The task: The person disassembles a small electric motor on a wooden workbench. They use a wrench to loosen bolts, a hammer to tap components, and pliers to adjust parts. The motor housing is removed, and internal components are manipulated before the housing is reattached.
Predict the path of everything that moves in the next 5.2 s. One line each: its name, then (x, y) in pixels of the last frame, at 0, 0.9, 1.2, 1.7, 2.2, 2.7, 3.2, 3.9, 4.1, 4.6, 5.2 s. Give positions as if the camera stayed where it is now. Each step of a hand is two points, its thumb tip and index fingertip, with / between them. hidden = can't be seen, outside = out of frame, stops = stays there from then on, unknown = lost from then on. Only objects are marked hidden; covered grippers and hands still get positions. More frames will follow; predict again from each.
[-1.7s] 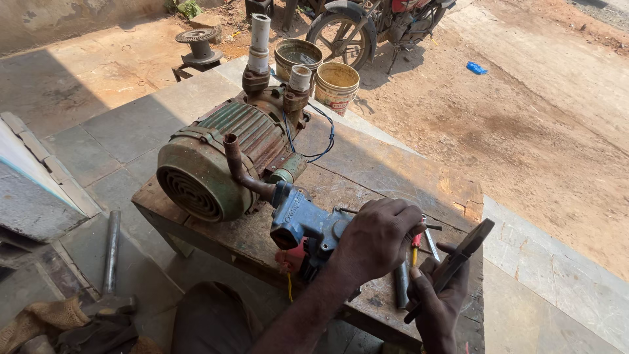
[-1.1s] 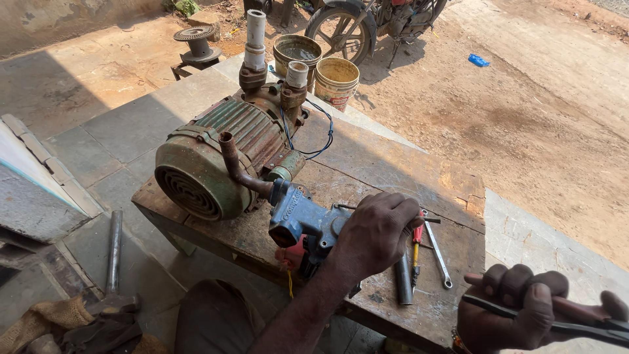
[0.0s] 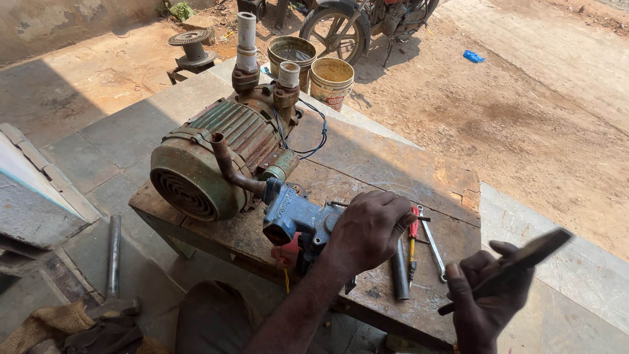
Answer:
pliers with red and black handles: (509, 269) (443, 257) (432, 249) (451, 258) (453, 261) (571, 320) (458, 263) (571, 313) (437, 260) (452, 258) (513, 286)
right hand: (450, 264)/(489, 246) (410, 266)/(430, 238) (403, 259)/(426, 228) (411, 269)/(435, 241) (412, 264)/(436, 239) (529, 272)/(543, 293) (421, 270)/(447, 245) (519, 275)/(581, 269) (408, 269)/(432, 236) (414, 266)/(434, 240) (448, 258)/(487, 251)

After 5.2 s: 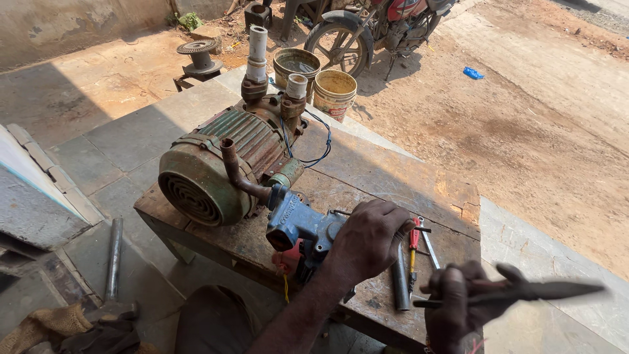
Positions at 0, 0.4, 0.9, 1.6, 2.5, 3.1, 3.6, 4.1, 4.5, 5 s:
pliers with red and black handles: (511, 293) (460, 270) (438, 261) (450, 273) (503, 283) (449, 268) (586, 314) (465, 266) (446, 262) (461, 262)
right hand: (448, 264)/(486, 259) (426, 275)/(451, 253) (409, 269)/(433, 242) (412, 275)/(434, 254) (438, 261)/(478, 244) (400, 271)/(420, 251) (521, 279)/(578, 266) (427, 274)/(447, 248) (402, 267)/(422, 238) (418, 269)/(436, 246)

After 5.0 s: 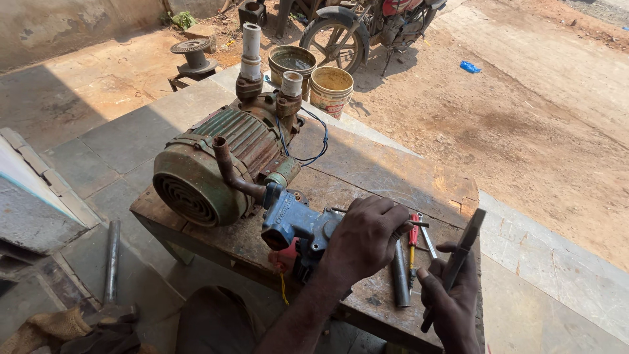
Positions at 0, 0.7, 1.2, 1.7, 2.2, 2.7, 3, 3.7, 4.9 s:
pliers with red and black handles: (456, 264) (447, 257) (486, 267) (450, 272) (439, 295) (421, 286) stops
small blue pump motor with pipe: (305, 229) (307, 230) (306, 231) (306, 231) (318, 243) (320, 246) (320, 241) (332, 235) (327, 228)
small open-ended wrench: hidden hidden hidden hidden hidden hidden (353, 210) (366, 219) (361, 242)
thin metal punch rod: (416, 223) (416, 221) (419, 222) (437, 248) hidden hidden hidden (430, 279) (430, 279)
left hand: (409, 225)/(404, 219) (404, 225)/(400, 222) (404, 226)/(406, 223) (413, 242)/(401, 208) (301, 209)/(259, 183) (294, 216)/(270, 188) (296, 211)/(274, 180) (331, 181)/(335, 166) (333, 214)/(346, 197)
right hand: (418, 271)/(436, 247) (415, 268)/(434, 236) (438, 260)/(454, 238) (415, 265)/(430, 253) (422, 278)/(437, 271) (347, 226)/(346, 213) (349, 214)/(351, 209) (374, 229)/(368, 217) (364, 254)/(362, 246)

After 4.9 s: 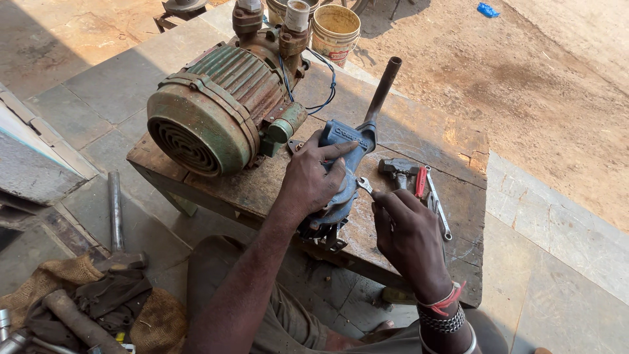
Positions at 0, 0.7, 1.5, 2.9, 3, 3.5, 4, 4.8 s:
small open-ended wrench: (371, 191) (369, 184) (368, 183) (388, 185) (385, 182) (376, 186) (385, 197) (378, 202)
left hand: (340, 163)/(354, 144) (362, 197)/(361, 168) (345, 209)/(356, 174) (340, 214)/(353, 163) (339, 215)/(352, 161) (329, 214)/(350, 158) stops
right hand: (374, 203)/(372, 195) (368, 192)/(372, 195) (368, 194)/(376, 197) (385, 192)/(383, 177) (383, 186)/(380, 176) (374, 194)/(375, 184) (388, 190)/(397, 196) (377, 208)/(404, 176)

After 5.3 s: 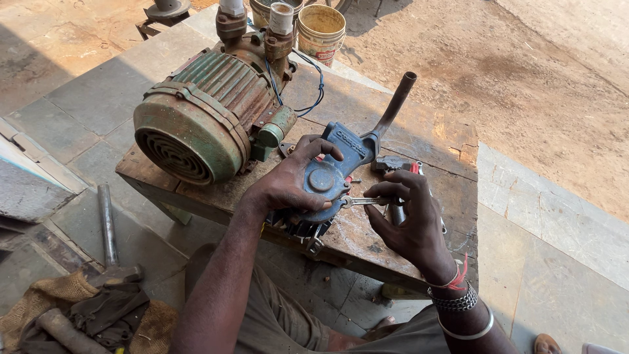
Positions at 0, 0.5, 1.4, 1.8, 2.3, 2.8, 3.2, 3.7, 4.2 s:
small blue pump motor with pipe: (324, 174) (324, 176) (329, 177) (338, 176) (330, 163) (341, 158) (339, 164) stops
small open-ended wrench: (368, 201) (360, 181) (342, 256) (337, 276) hidden hidden hidden (379, 188) (357, 197)
left hand: (325, 211)/(339, 156) (330, 203)/(333, 176) (353, 170)/(341, 158) (353, 179)/(342, 164) (339, 174)/(332, 160) (348, 173)/(346, 158) (349, 169)/(341, 158) stops
right hand: (368, 206)/(390, 176) (365, 185)/(360, 175) (354, 207)/(356, 202) (334, 303)/(326, 305) (333, 312)/(330, 307) (316, 302)/(316, 298) (319, 289)/(319, 287) (389, 197)/(388, 194) (361, 208)/(364, 213)

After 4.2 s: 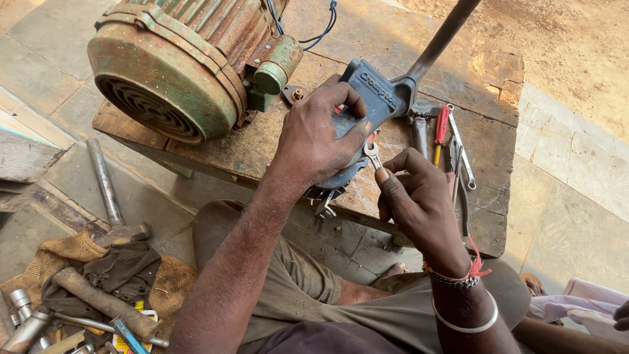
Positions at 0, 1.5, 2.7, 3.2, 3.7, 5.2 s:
small blue pump motor with pipe: (352, 123) (354, 120) (357, 115) (357, 113) (360, 109) (347, 141)
small open-ended wrench: (375, 160) (376, 153) (378, 159) (381, 159) (382, 153) (364, 186)
left hand: (366, 128)/(357, 115) (372, 130)/(381, 104) (364, 140)/(371, 140) (363, 141)/(372, 139) (364, 136)/(371, 136) (357, 141)/(371, 143)
right hand: (380, 175)/(383, 180) (377, 160)/(387, 171) (378, 166)/(388, 168) (380, 165)/(391, 162) (380, 149)/(400, 138) (371, 181)/(371, 176)

